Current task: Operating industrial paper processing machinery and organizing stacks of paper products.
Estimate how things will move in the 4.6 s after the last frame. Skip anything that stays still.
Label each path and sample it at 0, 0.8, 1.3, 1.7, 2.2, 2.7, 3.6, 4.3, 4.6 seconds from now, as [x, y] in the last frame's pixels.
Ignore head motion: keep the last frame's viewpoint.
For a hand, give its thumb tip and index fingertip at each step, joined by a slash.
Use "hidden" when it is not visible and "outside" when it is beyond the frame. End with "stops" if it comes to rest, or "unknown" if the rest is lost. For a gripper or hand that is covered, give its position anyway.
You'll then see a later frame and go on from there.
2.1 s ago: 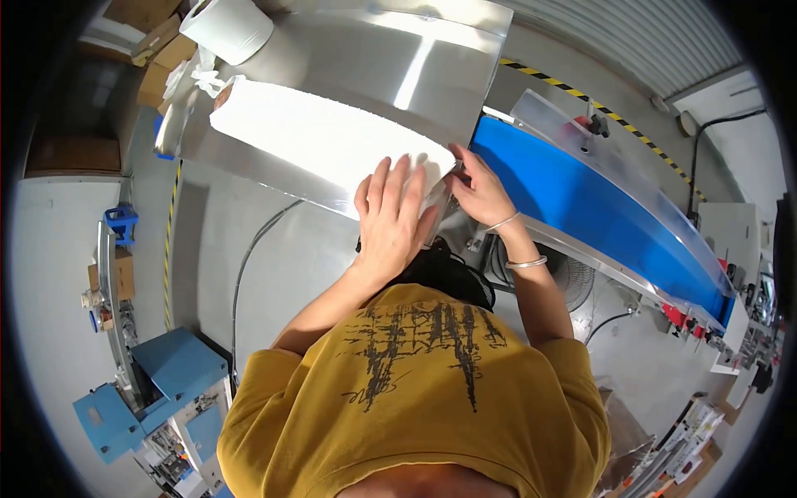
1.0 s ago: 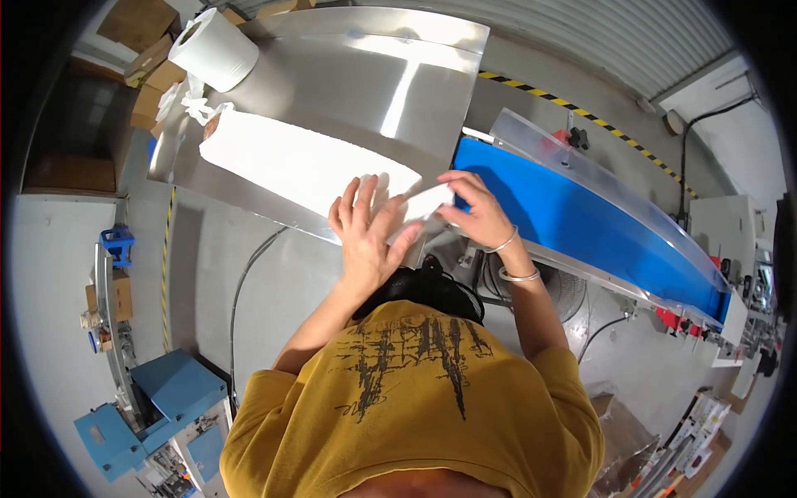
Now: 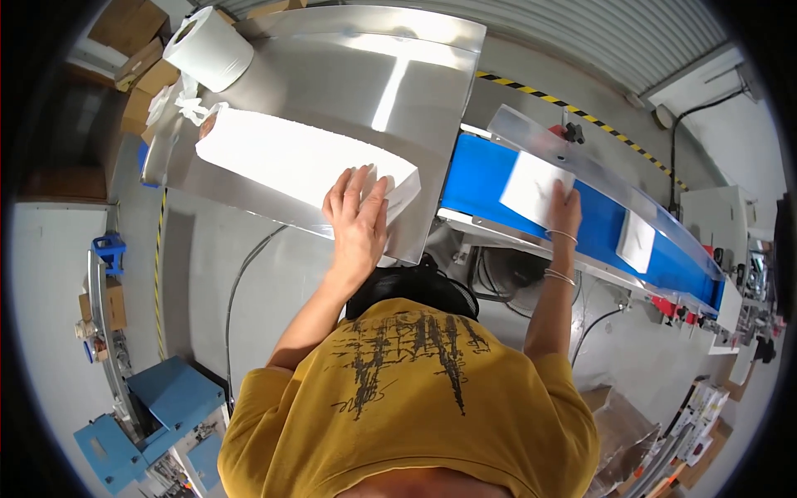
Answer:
white folded napkin pack: [536, 189] [688, 269] [688, 269] [688, 269] [688, 269] [688, 269] hidden hidden hidden
white folded napkin pack: hidden [529, 189] [642, 247] [642, 247] [642, 247] [642, 247] [642, 247] hidden hidden
white folded napkin pack: hidden hidden [412, 195] [428, 259] [349, 205] [358, 166] [436, 179] [680, 264] [680, 264]
white folded napkin pack: hidden hidden hidden hidden hidden hidden hidden [382, 174] [399, 191]
left hand: [378, 204]/[384, 181] [370, 201]/[376, 179] [371, 199]/[367, 168] [359, 199]/[368, 183] [375, 214]/[368, 194] [374, 205]/[371, 183] [365, 198]/[366, 178] [360, 204]/[370, 184] [367, 201]/[361, 178]
right hand: [550, 184]/[563, 189] [546, 182]/[561, 186] [437, 197]/[436, 172] [436, 235]/[425, 219] [402, 197]/[395, 178] [408, 190]/[407, 172] [474, 176]/[475, 171] [402, 190]/[404, 158] [421, 191]/[425, 174]

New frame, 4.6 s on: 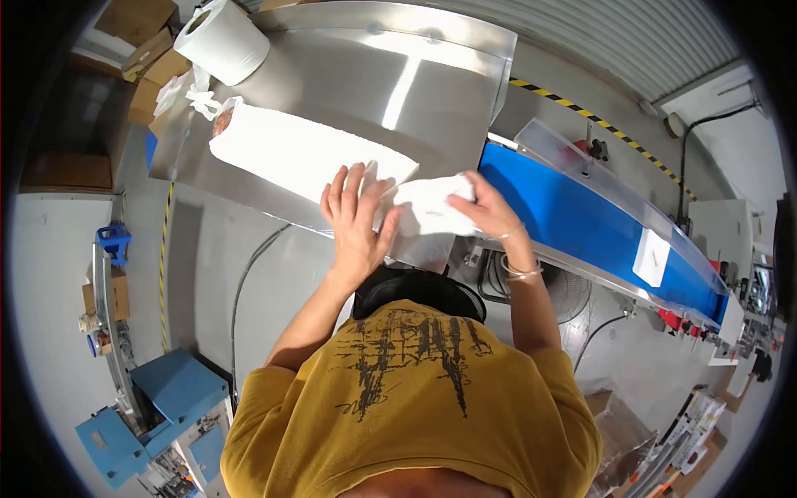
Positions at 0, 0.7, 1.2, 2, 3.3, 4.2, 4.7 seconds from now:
white folded napkin pack: [433, 205] [614, 245] [614, 245] [614, 245] hidden hidden hidden
white folded napkin pack: hidden [414, 198] [572, 214] [572, 214] [572, 214] hidden hidden
white folded napkin pack: hidden hidden [393, 201] [676, 287] stops
white folded napkin pack: hidden hidden hidden [389, 187] [657, 267] stops
white folded napkin pack: hidden hidden hidden hidden [496, 182] [677, 292] [677, 292]
white folded napkin pack: hidden hidden hidden hidden [225, 163] [489, 178] [619, 263]
left hand: [395, 210]/[390, 187] [381, 203]/[391, 182] [372, 203]/[383, 185] [366, 199]/[379, 185] [341, 188]/[350, 172] [327, 180]/[334, 161] [330, 178]/[327, 153]
right hand: [447, 200]/[451, 182] [424, 206]/[422, 174] [490, 194]/[508, 160] [412, 203]/[412, 163] [516, 182]/[540, 163] [516, 173]/[524, 172] [409, 185]/[415, 168]

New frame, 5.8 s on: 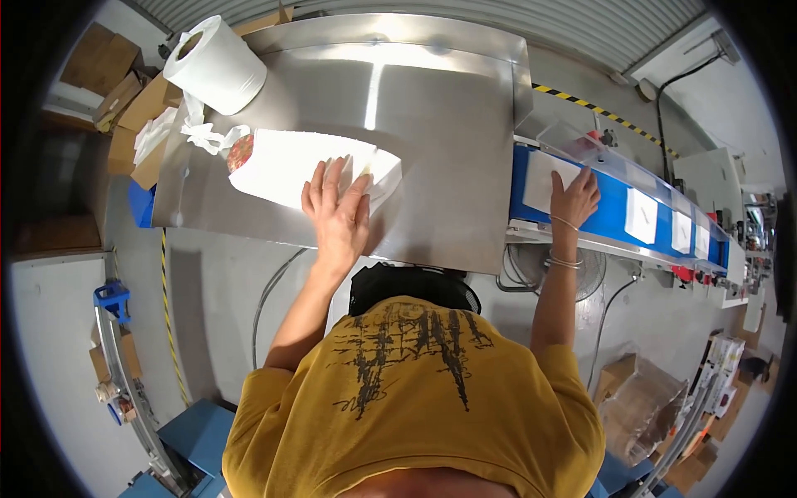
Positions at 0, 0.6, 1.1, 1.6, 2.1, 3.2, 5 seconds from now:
white folded napkin pack: [550, 183] [667, 230] [667, 230] [667, 230] [667, 230] [667, 230] hidden
white folded napkin pack: hidden [524, 176] [611, 205] [611, 205] [611, 205] [611, 205] hidden
white folded napkin pack: hidden hidden [385, 183] [537, 178] [594, 197] [594, 197] hidden
white folded napkin pack: hidden hidden hidden hidden [357, 182] [704, 239] [704, 239]
white folded napkin pack: hidden hidden hidden hidden hidden [519, 173] [672, 222]
left hand: [359, 200]/[366, 179] [344, 193]/[346, 169] [359, 203]/[369, 187] [334, 187]/[337, 166] [334, 188]/[336, 164] [317, 181]/[316, 161] [297, 174]/[297, 154]
right hand: [564, 173]/[584, 171] [540, 165]/[545, 166] [416, 190]/[423, 150] [548, 169]/[560, 169] [394, 183]/[396, 157] [538, 170]/[547, 164] [537, 179]/[547, 169]

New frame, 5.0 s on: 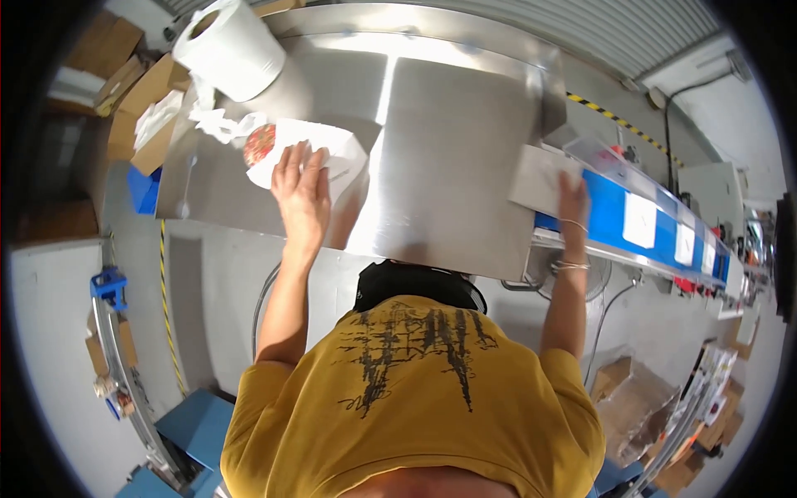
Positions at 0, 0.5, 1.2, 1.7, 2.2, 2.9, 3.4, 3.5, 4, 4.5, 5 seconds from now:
white folded napkin pack: [543, 181] [692, 245] [692, 245] [692, 245] [692, 245] [692, 245] hidden hidden hidden hidden hidden
white folded napkin pack: hidden [343, 172] [725, 258] [725, 258] [725, 258] [725, 258] [725, 258] [725, 258] [725, 258] hidden hidden
white folded napkin pack: hidden hidden [321, 161] [412, 165] [582, 189] [688, 240] [688, 240] [688, 240] [688, 240] [688, 240] hidden
white folded napkin pack: hidden hidden hidden hidden hidden [483, 192] [554, 191] [575, 195] [633, 217] stops
white folded napkin pack: hidden hidden hidden hidden hidden hidden hidden hidden [477, 191] [584, 198] [650, 228]
white folded napkin pack: hidden hidden hidden hidden hidden hidden hidden hidden [465, 176] [487, 194] [534, 237]
left hand: [321, 173]/[322, 152] [329, 176]/[330, 155] [312, 176]/[317, 157] [298, 171]/[271, 140] [426, 208]/[411, 182] [441, 214]/[456, 193] [425, 202]/[431, 175] [426, 203]/[434, 177] [429, 208]/[440, 184] [435, 196]/[432, 178] [486, 221]/[479, 206]
right hand: [554, 185]/[564, 176] [373, 165]/[366, 136] [465, 159]/[470, 134] [428, 152]/[426, 143] [596, 186]/[617, 182] [475, 199]/[468, 170] [560, 183]/[570, 175] [584, 186]/[601, 182] [460, 196]/[451, 163] [591, 188]/[603, 187] [503, 221]/[497, 208]

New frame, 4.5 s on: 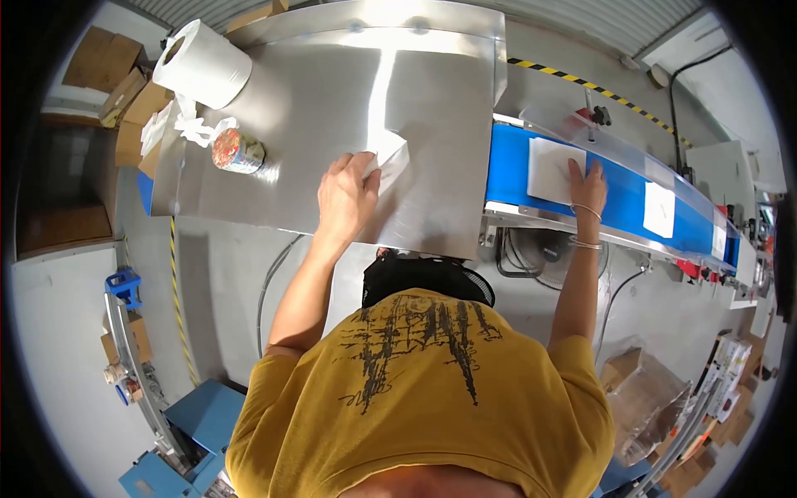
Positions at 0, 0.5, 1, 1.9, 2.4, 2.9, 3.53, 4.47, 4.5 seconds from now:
white folded napkin pack: [555, 172] [632, 201] [632, 201] [632, 201] hidden hidden hidden hidden hidden
white folded napkin pack: [389, 164] [463, 209] [596, 176] [691, 246] hidden hidden hidden hidden hidden
left hand: [373, 175]/[369, 159] [427, 196]/[422, 183] [448, 196]/[445, 184] [459, 175]/[460, 159] [497, 361]/[520, 347] [468, 469]/[488, 473] [454, 476]/[473, 479] outside outside/[472, 497]
right hand: [567, 162]/[584, 161] [453, 197]/[450, 185] [616, 184]/[634, 186] [417, 325]/[427, 324] [388, 441]/[392, 438] outside outside outside outside

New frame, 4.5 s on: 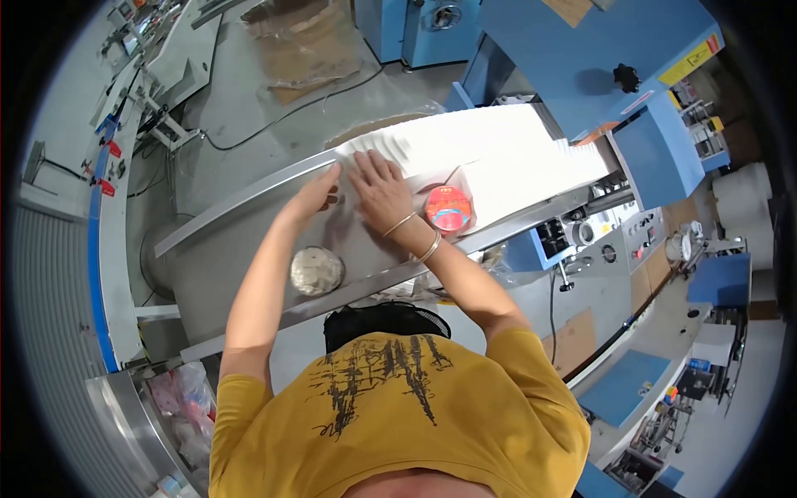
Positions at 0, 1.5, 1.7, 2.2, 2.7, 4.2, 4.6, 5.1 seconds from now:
long stack of white napkins: [438, 139] [436, 150] [425, 150] [350, 174] [247, 232] [322, 209] [323, 209] [298, 217]
tin can with pale top: [316, 270] [316, 270] [316, 270] [316, 270] [316, 270] [419, 149] [481, 143] [477, 140]
left hand: [350, 181]/[347, 185] [374, 159]/[352, 160] [377, 159]/[354, 157] [299, 184]/[289, 181] [204, 244]/[204, 233] [244, 218]/[240, 210] stops
right hand: [365, 194]/[359, 168] [511, 118]/[522, 121] [500, 120]/[517, 122] [422, 126]/[443, 130] [300, 201]/[341, 175] [407, 170]/[444, 123] [472, 127]/[489, 110] [373, 206]/[401, 203]

